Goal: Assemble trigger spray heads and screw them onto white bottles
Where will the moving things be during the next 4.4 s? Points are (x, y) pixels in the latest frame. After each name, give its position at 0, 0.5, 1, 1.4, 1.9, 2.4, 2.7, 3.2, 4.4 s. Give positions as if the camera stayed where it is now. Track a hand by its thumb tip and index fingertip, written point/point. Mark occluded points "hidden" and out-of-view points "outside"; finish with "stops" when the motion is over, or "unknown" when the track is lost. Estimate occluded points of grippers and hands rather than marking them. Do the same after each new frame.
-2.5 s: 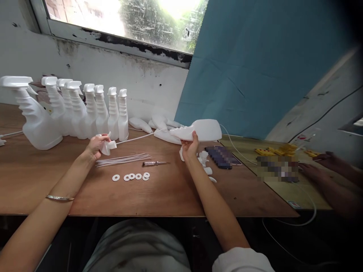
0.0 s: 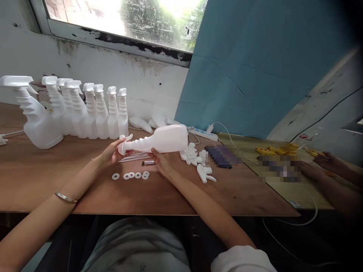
white plastic bottle: (164, 140) (165, 139) (165, 139) (165, 138) (165, 139) (165, 138) (166, 138) (167, 140) (155, 135)
white trigger spray head with tube: (124, 145) (124, 146) (124, 146) (124, 145) (123, 144) (124, 145) (124, 144) (126, 144) (113, 132)
left hand: (128, 140)/(130, 143) (130, 143)/(131, 144) (131, 143)/(132, 144) (131, 145)/(131, 142) (132, 145)/(130, 142) (133, 146)/(130, 142) (134, 148)/(130, 144) (138, 153)/(133, 143) (124, 136)/(121, 129)
right hand: (152, 149)/(154, 142) (153, 149)/(155, 141) (153, 148)/(155, 141) (154, 148)/(155, 141) (154, 147)/(155, 141) (156, 146)/(156, 141) (156, 146)/(156, 143) (160, 144)/(159, 144) (174, 137)/(178, 133)

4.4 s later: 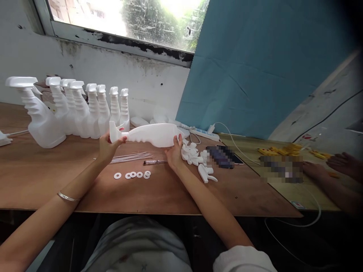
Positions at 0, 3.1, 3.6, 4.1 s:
white plastic bottle: (156, 135) hidden (53, 127) hidden
white trigger spray head with tube: (115, 132) hidden (37, 87) hidden
right hand: (175, 137)/(179, 133) (159, 147)/(157, 149) (158, 147)/(156, 150) (156, 147)/(154, 148)

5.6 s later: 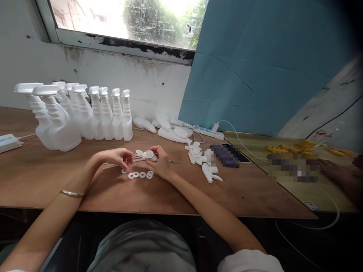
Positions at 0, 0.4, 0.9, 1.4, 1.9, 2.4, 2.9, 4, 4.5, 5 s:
white trigger spray head: (146, 155) (142, 161) (143, 160) (142, 159) (141, 159) (142, 159) (141, 161) (145, 160) (148, 157) (149, 157)
white ring washer: (124, 171) (126, 169) (135, 157) hidden hidden hidden hidden hidden hidden hidden
left hand: (129, 172)/(130, 166) (126, 172)/(127, 168) (135, 160)/(132, 157) (145, 158)/(145, 158) (145, 162)/(145, 162) (145, 161)/(144, 158) (145, 166)/(142, 160) (146, 164)/(148, 161) (147, 161)/(150, 157) (146, 162)/(150, 157)
right hand: (148, 159)/(149, 152) (142, 166)/(144, 159) (142, 166)/(145, 158) (141, 165)/(145, 156) (142, 163)/(146, 155) (143, 162)/(148, 160) (143, 163)/(146, 162) (148, 161)/(146, 160) (150, 161)/(150, 152) (149, 161)/(151, 148)

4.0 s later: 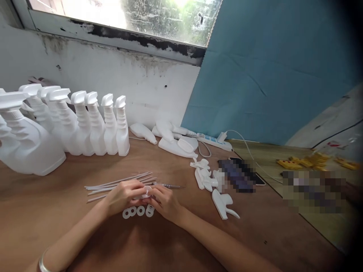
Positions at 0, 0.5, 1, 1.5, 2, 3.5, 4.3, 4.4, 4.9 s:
left hand: (146, 201)/(148, 196) (147, 196)/(151, 190) (146, 195)/(150, 190) (139, 198)/(141, 183) (118, 192)/(116, 193) (139, 166)/(141, 165) (140, 169)/(144, 168) stops
right hand: (148, 200)/(146, 196) (151, 197)/(151, 186) (149, 197)/(152, 180) (148, 200)/(149, 184) (148, 201)/(147, 187) (148, 199)/(146, 187) (148, 199)/(145, 184) stops

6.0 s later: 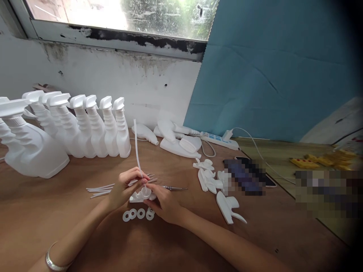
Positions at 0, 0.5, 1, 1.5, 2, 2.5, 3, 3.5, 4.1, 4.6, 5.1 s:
white trigger spray head: (142, 195) (143, 195) (144, 195) (146, 196) (146, 196) (146, 196) (146, 183) (129, 163) (125, 169) (123, 166) (119, 163)
thin white dip tube: (137, 153) (134, 157) (139, 158) (130, 177) (118, 178) (135, 163) (172, 151) (154, 128) (131, 131) (143, 136) (151, 144)
white plastic bottle: (145, 133) (145, 133) (145, 133) (145, 133) (145, 133) (145, 133) (145, 133) (145, 133) (141, 132) (166, 94) (245, 103)
left hand: (145, 180)/(148, 183) (144, 180)/(147, 181) (148, 185)/(147, 187) (149, 186)/(149, 191) (147, 186)/(140, 194) (150, 187)/(149, 189) (148, 190)/(147, 174) (126, 162)/(128, 162) (128, 168)/(132, 169) (123, 162)/(121, 172) (116, 159)/(117, 167)
right hand: (147, 202)/(143, 187) (147, 202)/(143, 187) (146, 202)/(144, 187) (146, 203)/(144, 191) (147, 202)/(145, 191) (147, 202)/(145, 189) (151, 189)/(153, 179) (153, 159)/(149, 149) (149, 141)/(153, 134) (173, 117)/(168, 117) (207, 107)/(205, 108)

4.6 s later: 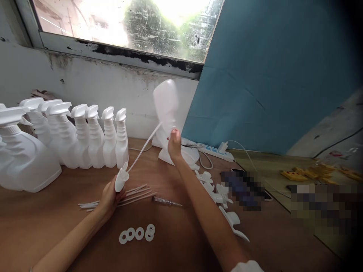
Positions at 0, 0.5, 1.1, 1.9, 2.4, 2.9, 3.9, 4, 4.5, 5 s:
white trigger spray head: (121, 179) (118, 176) (120, 176) (139, 192) (135, 196) (135, 198) (135, 194) (136, 191) (135, 194) (134, 194)
thin white dip tube: (144, 147) (151, 155) (134, 168) hidden hidden hidden hidden hidden hidden hidden
white plastic bottle: (167, 108) (245, 123) (200, 143) (188, 189) (190, 200) (186, 194) (190, 201) stops
left hand: (122, 175)/(119, 186) (115, 172)/(116, 180) (118, 171)/(118, 182) (142, 191)/(141, 187) (145, 195)/(140, 191) (142, 189)/(142, 192) (146, 196)/(141, 190) (147, 201)/(141, 190) (145, 194)/(141, 191) (145, 196)/(141, 190)
right hand: (174, 130)/(169, 129) (209, 125)/(207, 125) (154, 160)/(154, 156) (159, 198)/(158, 189) (153, 211)/(155, 196) (154, 209)/(153, 193) stops

